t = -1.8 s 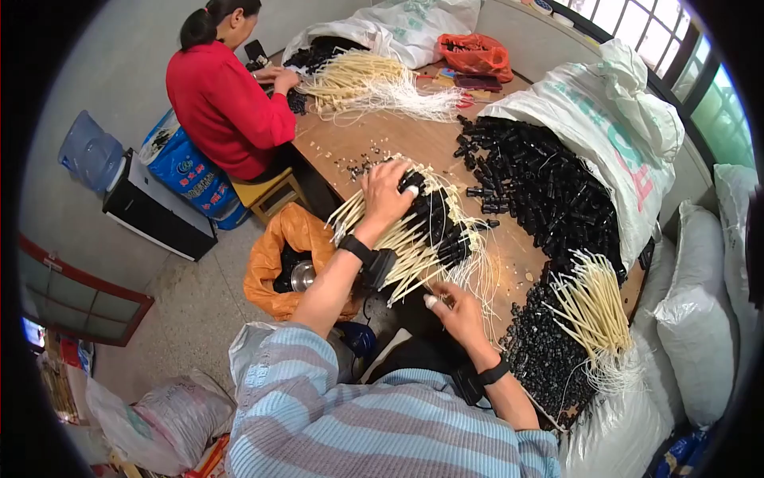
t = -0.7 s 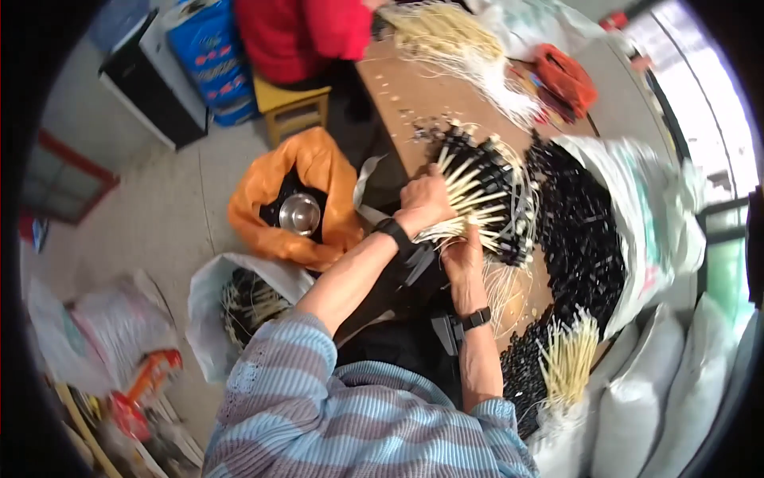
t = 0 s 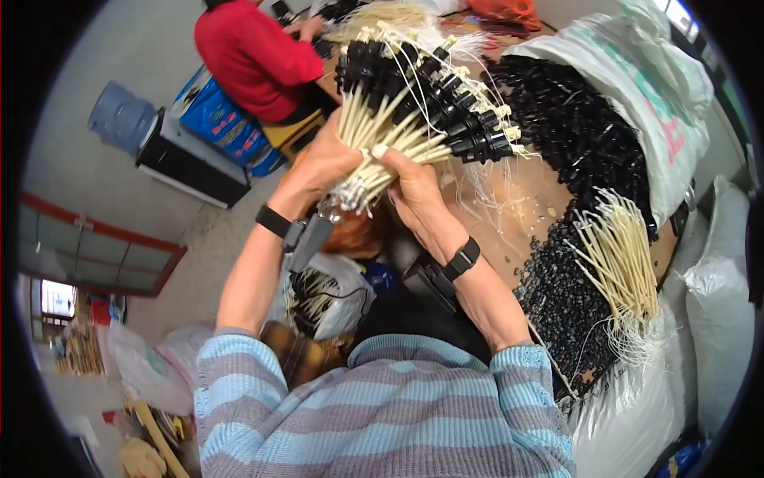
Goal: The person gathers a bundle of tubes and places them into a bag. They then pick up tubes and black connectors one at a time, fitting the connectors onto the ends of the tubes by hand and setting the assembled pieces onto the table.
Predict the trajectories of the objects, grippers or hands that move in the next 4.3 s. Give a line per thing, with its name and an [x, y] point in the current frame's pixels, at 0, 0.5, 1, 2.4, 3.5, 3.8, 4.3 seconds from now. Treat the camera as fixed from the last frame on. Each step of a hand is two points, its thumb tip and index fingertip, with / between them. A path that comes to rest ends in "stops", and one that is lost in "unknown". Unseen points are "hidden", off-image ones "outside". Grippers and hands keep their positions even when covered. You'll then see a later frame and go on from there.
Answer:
bundle of cream tubes with black connectors: [408, 117] [268, 266] [318, 304] [320, 299] [314, 301] [318, 295] [326, 296]
left hand: [379, 144]/[371, 113] [257, 299]/[258, 279] [310, 333]/[311, 323] [361, 323]/[363, 293] [339, 298]/[328, 265] [326, 290]/[323, 270] [331, 327]/[327, 308]
right hand: [376, 149]/[376, 138] [260, 289]/[255, 291] [309, 327]/[309, 332] [347, 276]/[353, 266] [350, 323]/[364, 317] [327, 350]/[331, 339] [361, 310]/[366, 304]

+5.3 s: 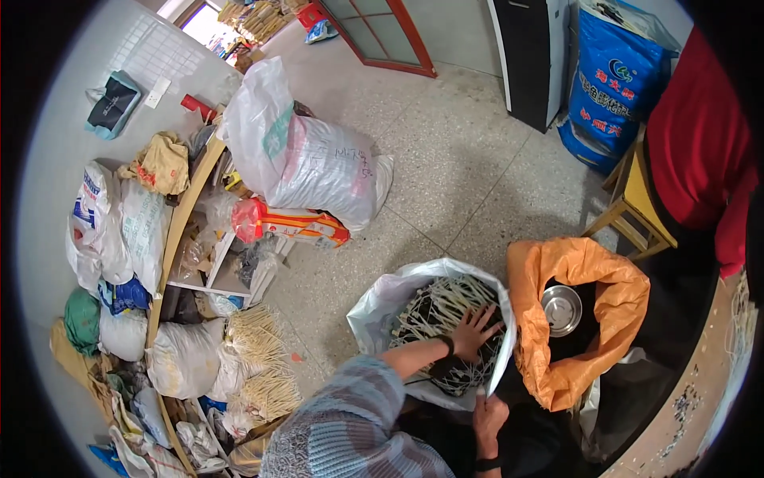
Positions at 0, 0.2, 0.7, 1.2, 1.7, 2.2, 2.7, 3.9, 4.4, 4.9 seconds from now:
bundle of cream tubes with black connectors: [444, 325] [444, 324] [442, 323] [452, 382] [452, 382] hidden hidden hidden hidden hidden
left hand: [473, 364]/[499, 324] [462, 367]/[490, 331] [465, 353]/[494, 326] [509, 372]/[524, 369] outside outside [480, 401]/[493, 399] [498, 429]/[507, 425] outside outside
right hand: [477, 392]/[482, 404] [474, 390]/[480, 404] [495, 426]/[492, 435] outside outside outside outside [357, 471]/[357, 463] outside outside

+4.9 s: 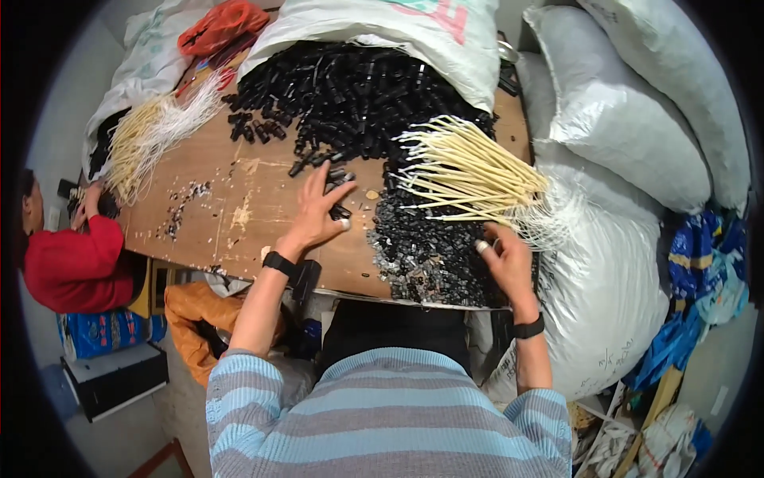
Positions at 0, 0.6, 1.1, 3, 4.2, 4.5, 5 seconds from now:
cream tube with white string: [468, 217] [462, 213] [423, 229] [353, 232] [347, 269] [361, 281] [349, 287]
black plastic connector: [340, 212] [330, 227] [359, 228] [350, 238] [388, 261] [390, 272] [380, 277]
left hand: [341, 220]/[351, 182] [324, 211]/[340, 201] [363, 234]/[369, 217] [362, 244]/[364, 238] [378, 270]/[394, 248] [388, 282]/[403, 258] [385, 275]/[390, 269]
right hand: [480, 246]/[486, 227] [484, 222]/[487, 214] [454, 254]/[455, 250] [437, 261]/[442, 257] [408, 263]/[405, 256] [402, 276]/[399, 266] [400, 271]/[394, 265]

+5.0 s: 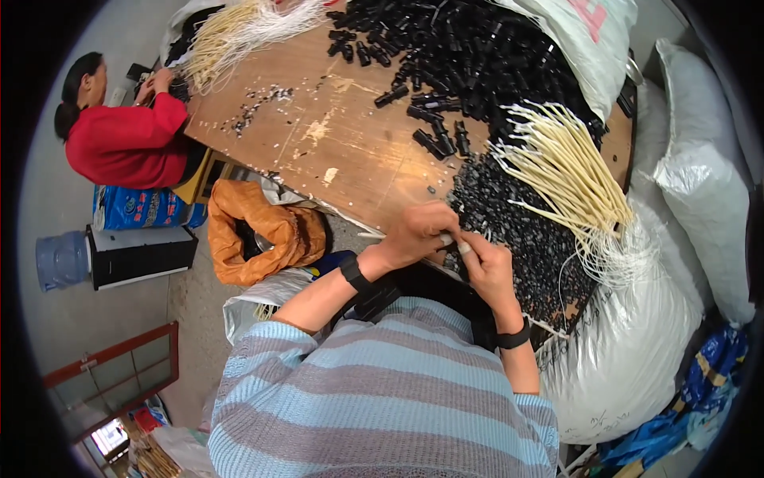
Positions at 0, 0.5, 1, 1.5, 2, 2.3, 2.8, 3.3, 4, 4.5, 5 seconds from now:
cream tube with white string: [408, 238] [429, 240] [431, 237] [431, 237] [429, 244] [442, 239] [438, 214] [437, 235] [418, 230] [327, 175] [317, 171]
black plastic connector: [442, 239] [450, 243] [451, 241] [452, 241] [460, 247] [474, 243] [466, 227] [465, 231] [470, 239] [347, 148] [332, 144]
left hand: [448, 240]/[456, 236] [446, 238]/[453, 232] [450, 236]/[460, 220] [449, 237]/[460, 218] [425, 191]/[445, 172] [468, 232]/[487, 225] [466, 232]/[478, 223] [462, 224]/[467, 220] [459, 245]/[474, 231] [350, 153]/[345, 141] [423, 155]/[423, 145]
right hand: [464, 242]/[460, 233] [461, 244]/[461, 240] [461, 245]/[459, 242] [462, 245]/[460, 237] [473, 242]/[472, 239] [480, 238]/[478, 230] [482, 236]/[484, 230] [474, 246]/[477, 237] [480, 246]/[486, 239] [464, 251]/[464, 235] [563, 231]/[565, 228]

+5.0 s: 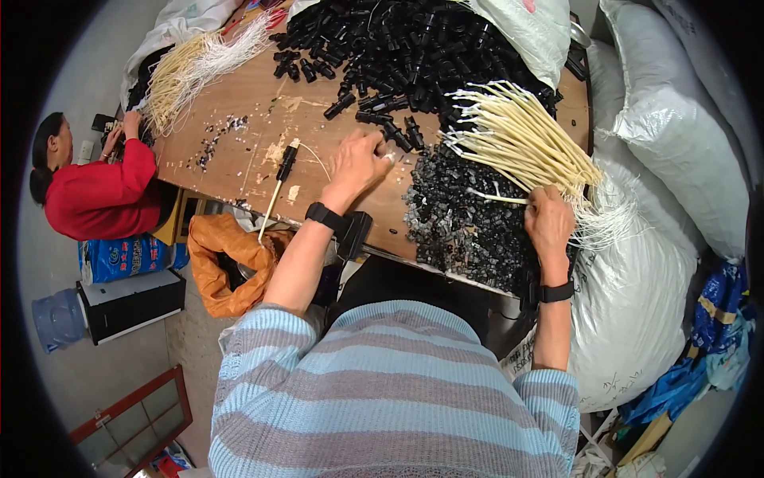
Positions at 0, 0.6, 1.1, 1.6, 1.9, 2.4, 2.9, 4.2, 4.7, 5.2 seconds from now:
cream tube with white string: [513, 200] [459, 192] [463, 216] [412, 209] [373, 218] [370, 223] [369, 237] [389, 223] [382, 220] [368, 227]
black plastic connector: [382, 147] [394, 182] [408, 198] [422, 201] [409, 206] [420, 223] [411, 239] [432, 230] [417, 218] [425, 227]
left hand: [377, 157]/[376, 148] [390, 191]/[401, 169] [401, 203]/[422, 189] [417, 210]/[423, 205] [399, 216]/[417, 193] [405, 223]/[427, 204] [414, 237]/[418, 230] [436, 229]/[457, 221] [418, 219]/[427, 203] [418, 232]/[433, 215]
right hand: [532, 202]/[533, 199] [478, 206]/[475, 189] [489, 228]/[490, 205] [430, 238]/[434, 226] [447, 222]/[446, 218] [434, 230]/[435, 220] [428, 237]/[425, 226] [445, 225]/[440, 220] [445, 230]/[445, 224] [446, 233]/[444, 218]

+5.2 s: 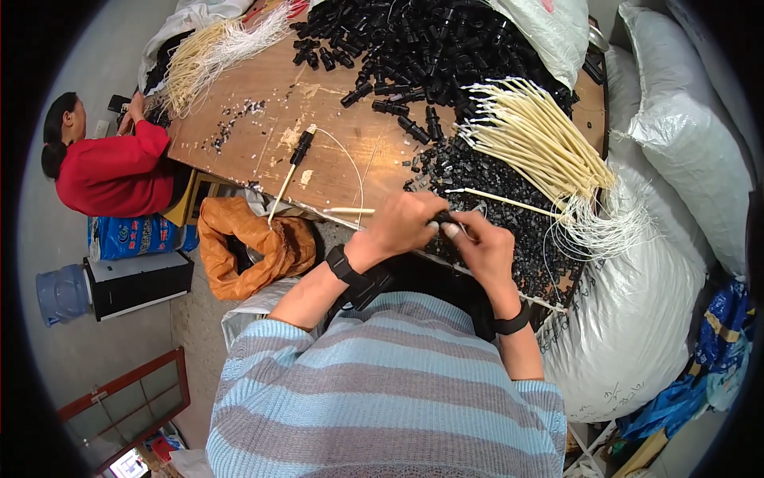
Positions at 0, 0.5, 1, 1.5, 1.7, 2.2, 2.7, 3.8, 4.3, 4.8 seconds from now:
cream tube with white string: [380, 213] [303, 178] [296, 176] stops
black plastic connector: [437, 216] [325, 151] [307, 144] stops
cream tube with white string: [511, 202] [511, 202] [504, 196] [460, 207] [468, 214] [424, 189] [415, 202] [398, 226] [420, 215] [404, 199]
black plastic connector: [413, 130] [413, 130] [416, 136] [430, 183] [427, 187] [435, 181] [432, 194] [429, 226] [450, 217] [442, 210]
left hand: [429, 222]/[445, 206] [333, 156]/[326, 140] [407, 142]/[420, 124] [421, 184]/[434, 177] [428, 186]/[439, 180] [432, 195]/[435, 189] [432, 208]/[442, 196] [427, 215]/[433, 214] [432, 194]/[448, 183] [442, 213]/[455, 204]
right hand: [457, 226]/[456, 210] [439, 233]/[440, 222] [531, 203]/[529, 197] [474, 220]/[470, 203] [492, 227]/[503, 195] [453, 226]/[457, 213] [449, 225]/[450, 215] [443, 226]/[440, 217] [465, 214]/[463, 213] [460, 219]/[461, 209]

